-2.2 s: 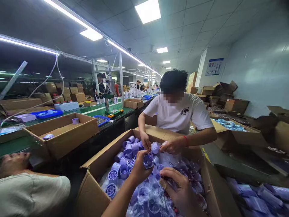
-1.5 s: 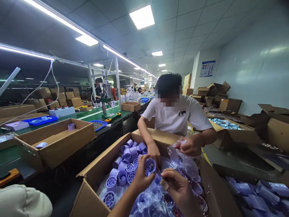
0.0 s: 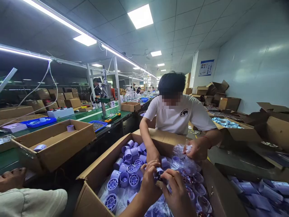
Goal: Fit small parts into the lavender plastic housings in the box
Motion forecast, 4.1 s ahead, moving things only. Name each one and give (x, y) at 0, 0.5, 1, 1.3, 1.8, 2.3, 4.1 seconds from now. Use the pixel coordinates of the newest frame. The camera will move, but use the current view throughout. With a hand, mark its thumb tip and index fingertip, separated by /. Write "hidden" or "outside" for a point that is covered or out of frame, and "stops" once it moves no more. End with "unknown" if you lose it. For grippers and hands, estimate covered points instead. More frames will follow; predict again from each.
lavender plastic housing: (158, 174) (158, 174) (160, 174) (160, 175) (161, 174) (162, 180) hidden
left hand: (158, 177)/(159, 170) (159, 175)/(158, 169) (159, 178)/(161, 170) (158, 175)/(160, 171) (159, 174)/(160, 174) (166, 182)/(161, 176) (143, 178)/(144, 168)
right hand: (161, 180)/(160, 178) (161, 181)/(159, 176) (163, 184)/(159, 178) (161, 180)/(160, 182) (163, 178)/(159, 176) (164, 180)/(163, 173) (207, 175)/(205, 176)

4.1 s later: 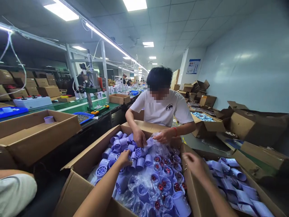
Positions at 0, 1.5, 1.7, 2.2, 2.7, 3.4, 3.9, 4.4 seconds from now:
lavender plastic housing: hidden (140, 172) (139, 172) (135, 170) (133, 183) (134, 194) (143, 181) (146, 181)
small red part with metal pin: hidden hidden hidden (153, 163) (144, 174) (165, 182) (162, 188) (159, 195)
left hand: (130, 165)/(131, 157) (147, 186)/(151, 165) (142, 178)/(147, 159) (135, 173)/(141, 154) (133, 182)/(141, 161) (124, 185)/(135, 170) (132, 169)/(139, 165) (135, 171)/(142, 165)
right hand: (183, 157)/(182, 158) (146, 171)/(144, 168) (145, 168)/(146, 168) (153, 162)/(153, 162) (145, 182)/(143, 174) (164, 190)/(165, 182) unknown

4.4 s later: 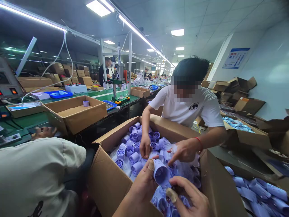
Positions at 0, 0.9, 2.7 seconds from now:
lavender plastic housing: (161, 172) (167, 178) (261, 200)
left hand: (152, 160)/(158, 157) (160, 164)/(170, 168) (154, 178)/(153, 174)
right hand: (170, 189)/(168, 182) (172, 181)/(166, 177) (261, 195)/(266, 201)

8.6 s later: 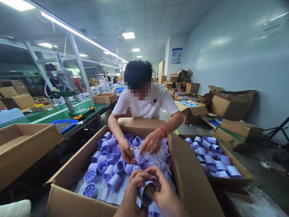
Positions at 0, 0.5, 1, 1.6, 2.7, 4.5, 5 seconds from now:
lavender plastic housing: hidden (118, 180) (121, 185) (128, 193) (121, 205) (131, 193) (136, 193)
small red part with metal pin: hidden hidden hidden (143, 167) (146, 181) hidden hidden
left hand: (146, 197)/(145, 189) (117, 186)/(119, 177) unknown
right hand: (144, 187)/(146, 176) (195, 146)/(194, 148) unknown

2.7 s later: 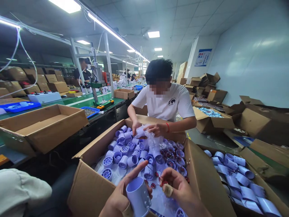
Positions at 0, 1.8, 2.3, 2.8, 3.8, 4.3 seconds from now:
lavender plastic housing: (138, 196) (148, 188) (154, 190) (161, 198) (162, 201) (165, 195)
left hand: (136, 212)/(145, 164) (148, 194)/(150, 176) (158, 196)/(151, 177) (159, 193)/(158, 185) (163, 197)/(166, 190) (165, 191)/(170, 184)

